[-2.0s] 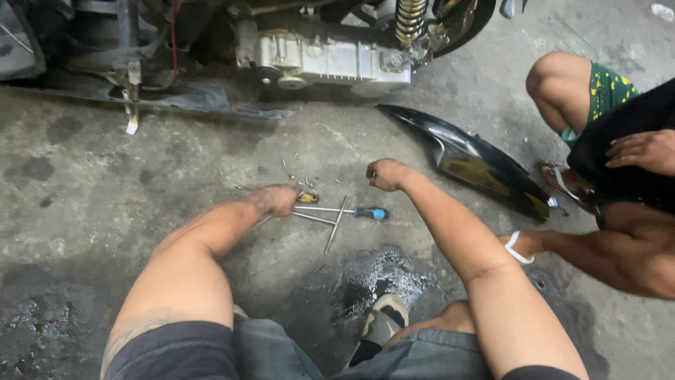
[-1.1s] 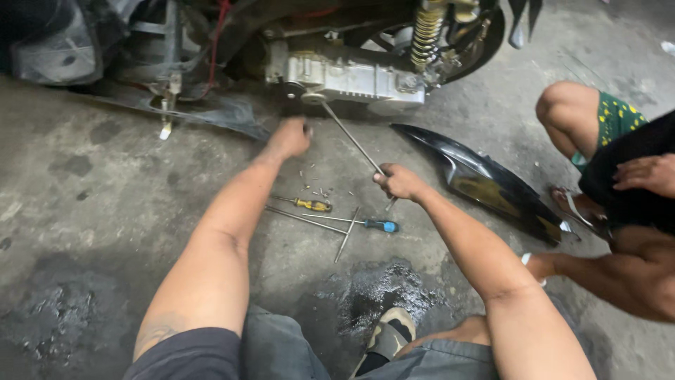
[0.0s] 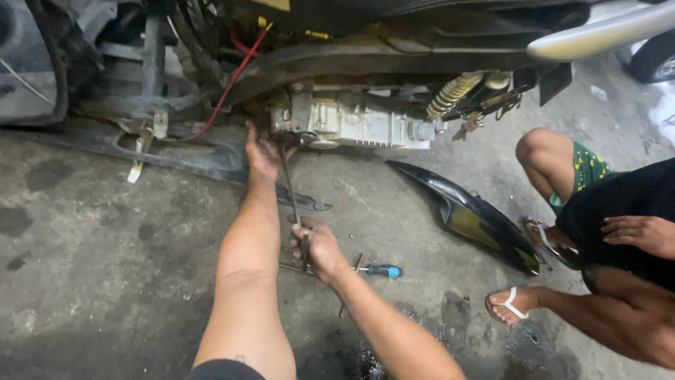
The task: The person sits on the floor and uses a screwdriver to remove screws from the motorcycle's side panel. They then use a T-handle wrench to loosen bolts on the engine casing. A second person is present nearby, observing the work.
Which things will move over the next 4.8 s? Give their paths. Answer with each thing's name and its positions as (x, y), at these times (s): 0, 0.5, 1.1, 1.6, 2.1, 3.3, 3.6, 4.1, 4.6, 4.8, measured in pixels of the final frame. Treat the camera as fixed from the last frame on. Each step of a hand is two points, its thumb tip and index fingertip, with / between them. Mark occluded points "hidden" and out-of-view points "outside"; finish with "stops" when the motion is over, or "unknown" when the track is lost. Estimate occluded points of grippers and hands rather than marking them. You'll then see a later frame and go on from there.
long steel T-handle wrench: (292, 201) (304, 200) (299, 199) (302, 199) (331, 209) (337, 190) (335, 191) stops
long gray plastic side panel: (185, 160) (184, 164) (185, 169) (187, 168) (189, 167) (197, 171) stops
left hand: (248, 124)/(275, 120) (250, 124)/(276, 119) (259, 127)/(284, 124) (270, 119)/(273, 116) (273, 147)/(300, 137) (289, 141)/(311, 129) stops
right hand: (298, 227)/(292, 222) (300, 236)/(299, 227) (296, 234)/(293, 229) (299, 234)/(296, 226) (333, 234)/(327, 230) (338, 211)/(339, 201) (336, 217)/(339, 207) (333, 213)/(332, 201) (336, 203)/(325, 198) (336, 204)/(325, 199)

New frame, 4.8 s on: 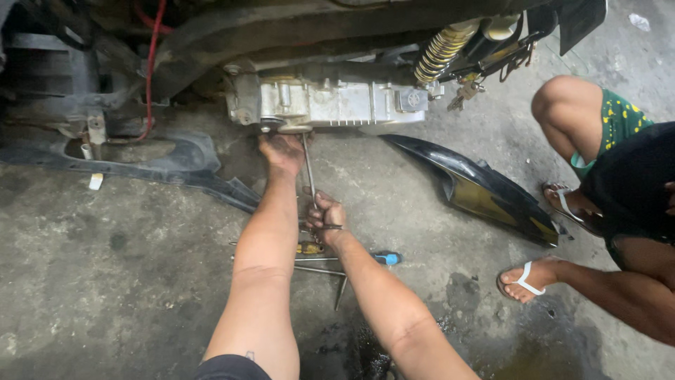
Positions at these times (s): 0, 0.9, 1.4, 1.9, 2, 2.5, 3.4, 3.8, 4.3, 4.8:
long gray plastic side panel: (158, 173) (160, 177) (161, 175) (161, 176) (164, 170) (161, 173) (157, 159) (150, 166) (156, 164) (157, 164)
left hand: (261, 127)/(288, 114) (307, 159)/(316, 163) (324, 201)/(313, 210) (305, 191)/(310, 200) (303, 190)/(313, 197) (288, 203)/(300, 206) (310, 225)/(302, 213) (325, 232)/(307, 222) (288, 239)/(277, 222) (259, 230)/(260, 224)
right hand: (317, 196)/(306, 191) (314, 203)/(308, 213) (323, 195)/(314, 206) (304, 197)/(298, 195) (310, 197)/(303, 196) (316, 197)/(320, 213) (307, 205)/(316, 200) (303, 192)/(308, 195) (303, 191)/(299, 199) (301, 188)/(300, 192)

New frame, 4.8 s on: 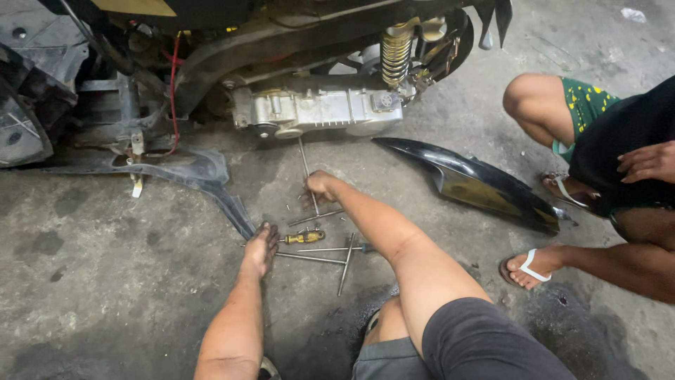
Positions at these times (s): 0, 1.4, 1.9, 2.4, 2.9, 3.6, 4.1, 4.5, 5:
long steel T-handle wrench: (309, 178) (303, 181) (311, 179) (310, 180) (306, 180) (319, 187) (332, 203) (324, 254) (323, 269)
left hand: (267, 224)/(269, 222) (274, 219)/(275, 218) (258, 216)/(267, 220) (258, 216)/(268, 220) (257, 218)/(268, 221) (261, 215)/(274, 216) (285, 190)/(293, 195) (283, 186)/(292, 191) (279, 201)/(286, 204)
right hand: (301, 187)/(301, 191) (295, 180)/(294, 184) (298, 178)/(303, 179) (301, 177)/(301, 181) (300, 175)/(299, 177) (319, 190)/(322, 194) (334, 209)/(338, 214) (331, 243)/(331, 243) (308, 128)/(299, 127)

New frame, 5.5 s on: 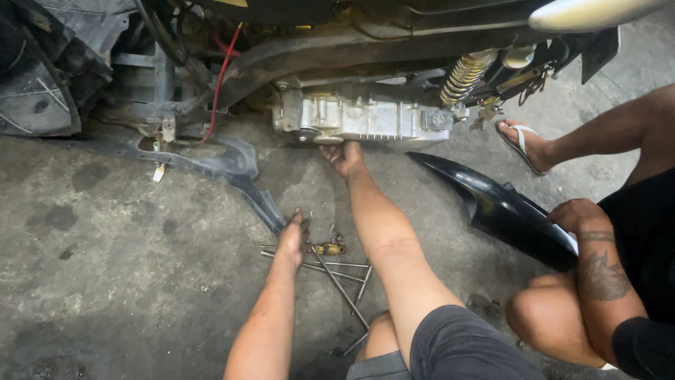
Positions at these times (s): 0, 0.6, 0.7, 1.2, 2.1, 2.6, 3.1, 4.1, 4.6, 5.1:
left hand: (297, 213)/(299, 213) (294, 214)/(297, 219) (294, 215)/(297, 219) (293, 215)/(301, 219) (300, 201)/(313, 211) (314, 185)/(323, 187) (289, 134)/(296, 130) (304, 136)/(302, 132) (299, 148)/(292, 138) (313, 155)/(300, 141)
right hand: (341, 127)/(329, 125) (342, 127)/(333, 123) (343, 126)/(336, 120) (341, 125)/(335, 120) (330, 200)/(316, 191) (390, 219)/(383, 216) (367, 225)/(359, 223) (380, 259)/(377, 254) (353, 312)/(366, 305) (356, 298)/(366, 291)

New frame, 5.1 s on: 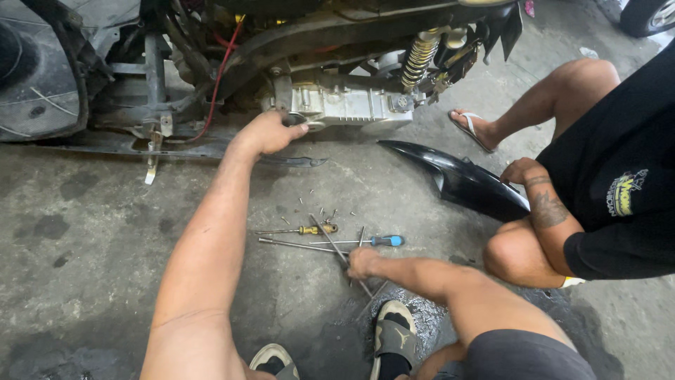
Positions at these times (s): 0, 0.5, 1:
long steel T-handle wrench: (343, 258) (376, 182) (371, 170)
right hand: (351, 272)/(359, 266) (375, 198)/(389, 206) (366, 186)/(383, 189)

